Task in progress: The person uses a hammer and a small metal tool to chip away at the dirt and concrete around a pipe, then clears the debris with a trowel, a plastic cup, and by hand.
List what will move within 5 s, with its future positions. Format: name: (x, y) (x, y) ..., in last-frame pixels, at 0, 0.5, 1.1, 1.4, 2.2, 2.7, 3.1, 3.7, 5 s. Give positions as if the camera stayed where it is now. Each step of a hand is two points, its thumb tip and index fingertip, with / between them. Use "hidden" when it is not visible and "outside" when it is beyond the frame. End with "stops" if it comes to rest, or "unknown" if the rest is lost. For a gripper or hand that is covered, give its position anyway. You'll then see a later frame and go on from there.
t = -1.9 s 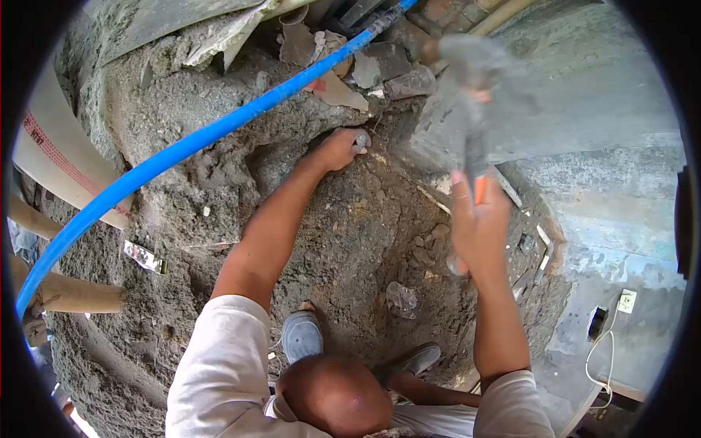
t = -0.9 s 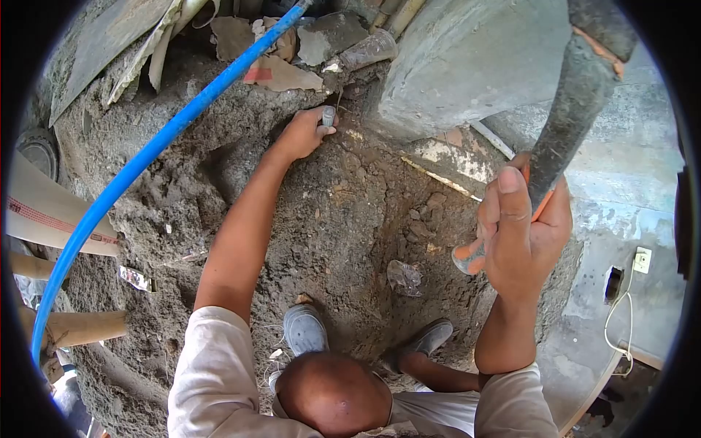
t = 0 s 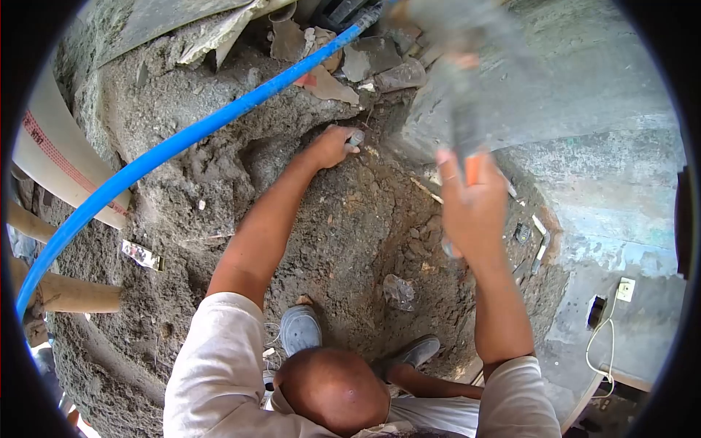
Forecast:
claw hammer with orange and grey handle: (467, 126) (550, 100) (388, 169) (470, 118) (470, 248) (482, 266) (468, 258) (452, 257) (427, 245)
small metal chisel: (355, 138) (350, 137) (346, 142) (348, 141) (380, 167) (408, 200) (422, 197) (415, 191) (402, 192)
left hand: (358, 151)/(357, 142) (354, 150)/(354, 141) (351, 152)/(352, 143) (354, 153)/(354, 144) (373, 171)/(375, 168) (394, 196)/(412, 192) (412, 195)/(425, 189) (411, 192)/(418, 183) (403, 196)/(407, 187)
right hand: (445, 153)/(453, 160) (484, 105)/(481, 112) (403, 181)/(414, 183) (422, 142)/(434, 138) (449, 264)/(452, 274) (461, 278)/(464, 285) (450, 268)/(454, 274) (437, 254)/(441, 264) (414, 254)/(424, 249)

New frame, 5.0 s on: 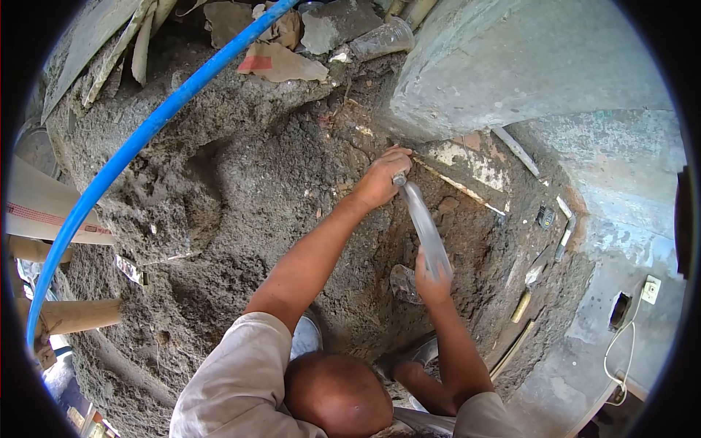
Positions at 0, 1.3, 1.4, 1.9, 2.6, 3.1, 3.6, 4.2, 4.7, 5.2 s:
claw hammer with orange and grey handle: (430, 241) (527, 293) (535, 292) (502, 217) (603, 230) (522, 210) (506, 213) (587, 218) (554, 273) (554, 279)
small metal chisel: (399, 178) (444, 183) (453, 181) (471, 147) (474, 143) (473, 141) (471, 145) (472, 172) (450, 239) (461, 227)
left hand: (401, 182)/(404, 172) (435, 184)/(448, 172) (442, 180)/(454, 170) (461, 157)/(469, 140) (466, 153)/(468, 136) (463, 152)/(465, 135) (465, 150)/(466, 135) (459, 179)/(470, 173) (442, 231)/(448, 231) (454, 226)/(461, 226)
right hand: (415, 253)/(427, 245) (490, 284)/(489, 292) (501, 284)/(499, 295) (489, 226)/(490, 232) (590, 205)/(579, 215) (503, 212)/(504, 218) (497, 222)/(502, 229) (564, 207)/(563, 217) (540, 268)/(538, 273) (537, 277)/(535, 284)

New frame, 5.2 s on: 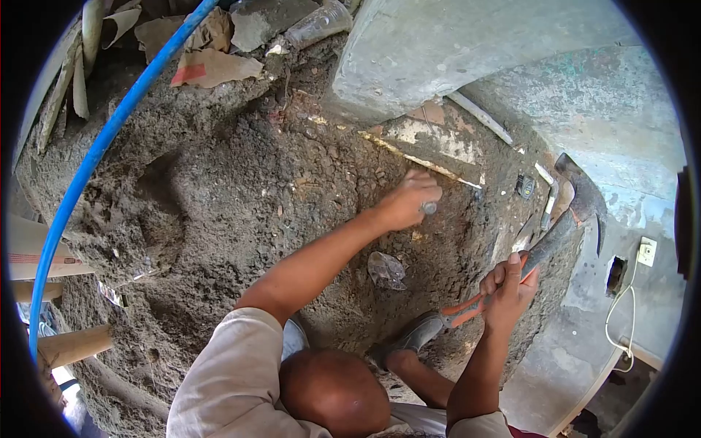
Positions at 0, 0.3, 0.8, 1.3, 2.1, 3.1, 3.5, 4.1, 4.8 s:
claw hammer with orange and grey handle: (537, 254) (531, 246) (456, 203) (490, 230) (444, 204) (483, 238) (484, 237) (494, 242) (428, 205)
small metal chisel: (428, 207) (431, 147) (427, 137) (425, 145) (420, 142) (411, 152) (415, 172) (406, 163) (406, 140)
left hand: (421, 206)/(427, 205) (421, 153)/(432, 146) (420, 142)/(435, 129) (413, 150)/(429, 138) (412, 146)/(426, 131) (406, 152)/(415, 146) (409, 172)/(416, 163) (401, 161)/(405, 156) (399, 145)/(412, 128)
right hand: (516, 253)/(515, 261) (505, 245)/(503, 253) (438, 216)/(443, 222) (455, 226)/(452, 237) (431, 221)/(436, 228) (460, 240)/(459, 247) (456, 237)/(460, 244) (465, 246)/(465, 252) (421, 214)/(423, 219)

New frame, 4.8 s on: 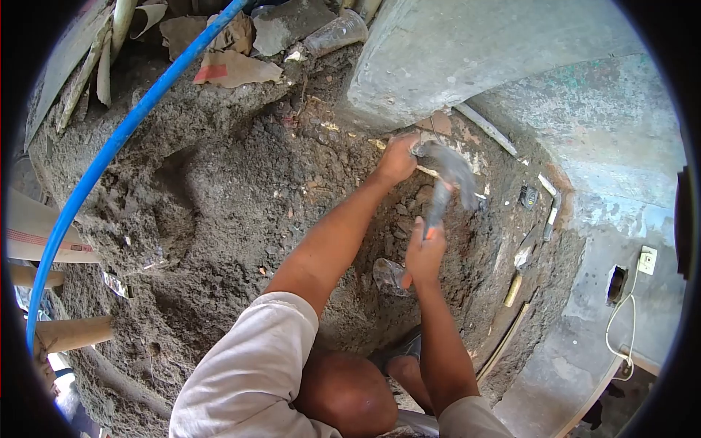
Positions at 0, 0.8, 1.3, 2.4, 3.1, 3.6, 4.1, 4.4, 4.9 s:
claw hammer with orange and grey handle: (435, 211) (449, 209) (473, 222) (421, 196) (408, 185) (489, 245) (546, 253) (537, 245) (535, 249)
small metal chisel: (415, 149) (420, 136) (439, 128) (310, 103) (273, 126) (247, 287) (231, 348) (285, 362) (290, 338)
left hand: (408, 153)/(420, 137) (421, 139)/(424, 134) (434, 149)/(435, 151) (315, 116)/(312, 108) (283, 124)/(279, 115) (258, 294)/(259, 292) (251, 343)/(248, 342) (298, 363)/(292, 362) (308, 347)/(301, 344)
right hand: (427, 219)/(429, 225) (432, 216)/(436, 223) (454, 226)/(455, 230) (401, 221)/(409, 228) (387, 214)/(395, 217) (482, 248)/(483, 255) (537, 249)/(535, 251) (533, 248)/(531, 250) (511, 284)/(524, 280)

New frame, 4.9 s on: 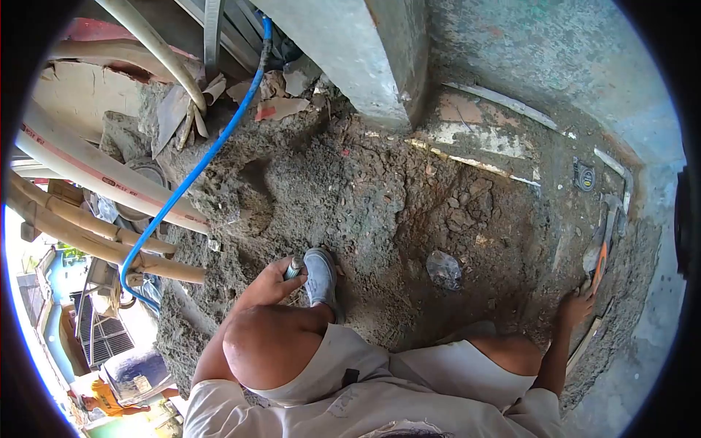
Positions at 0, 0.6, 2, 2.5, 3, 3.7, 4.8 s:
small metal chisel: (294, 268) (337, 281) (333, 273) (336, 276) (334, 274) (300, 211) (328, 127)
trowel with wooden handle: (589, 268) (402, 228) (389, 175) (339, 159) (329, 165) (321, 169) (586, 271)
left hand: (304, 279)/(303, 277) (333, 288)/(338, 277) (334, 279)/(339, 270) (336, 282)/(341, 272) (334, 280)/(338, 272) (302, 221)/(305, 216) (343, 126)/(338, 119)
right hand: (576, 290)/(592, 285) (415, 243)/(420, 245) (401, 183)/(402, 199) (354, 166)/(359, 181) (342, 170)/(343, 183) (335, 172)/(335, 187) (566, 282)/(582, 288)

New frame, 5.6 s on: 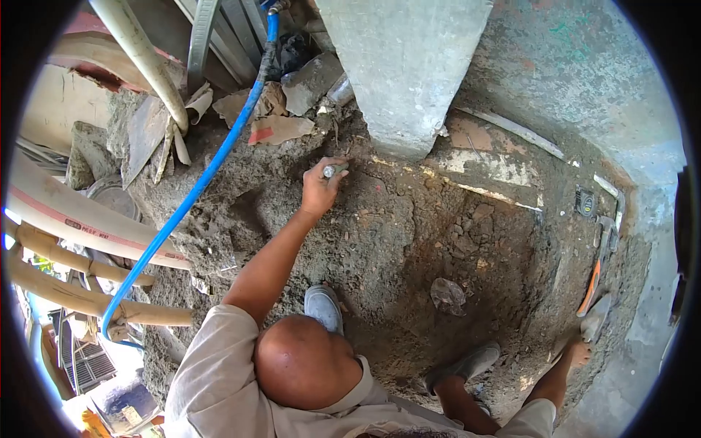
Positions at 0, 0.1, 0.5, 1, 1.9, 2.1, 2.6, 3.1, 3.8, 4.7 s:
claw hammer with orange and grey handle: (599, 263) (599, 263) (599, 263) (599, 263) (599, 263) (599, 263) (597, 261) (561, 276) (392, 232) (416, 261)
small metal chisel: (329, 172) (332, 164) (341, 162) (351, 176) (358, 179) (357, 183) (359, 192) (376, 171) (379, 166) (383, 165)
trowel with wooden handle: (588, 332) (590, 318) (588, 327) stops
left hand: (344, 170)/(342, 161) (346, 165)/(344, 156) (346, 162)/(346, 152) (343, 182)/(355, 168) (348, 177)/(365, 165) (348, 178)/(367, 168) (349, 189)/(364, 177) (373, 164)/(377, 158) (380, 156)/(382, 162) (383, 157)/(386, 161)
right hand: (584, 332)/(591, 339) (583, 313)/(593, 319) (568, 283)/(576, 283) (567, 281)/(579, 277) (589, 286)/(599, 289) (595, 313)/(601, 324) (588, 271)/(595, 273) (565, 268)/(561, 268) (381, 238)/(384, 242) (398, 242)/(398, 245)

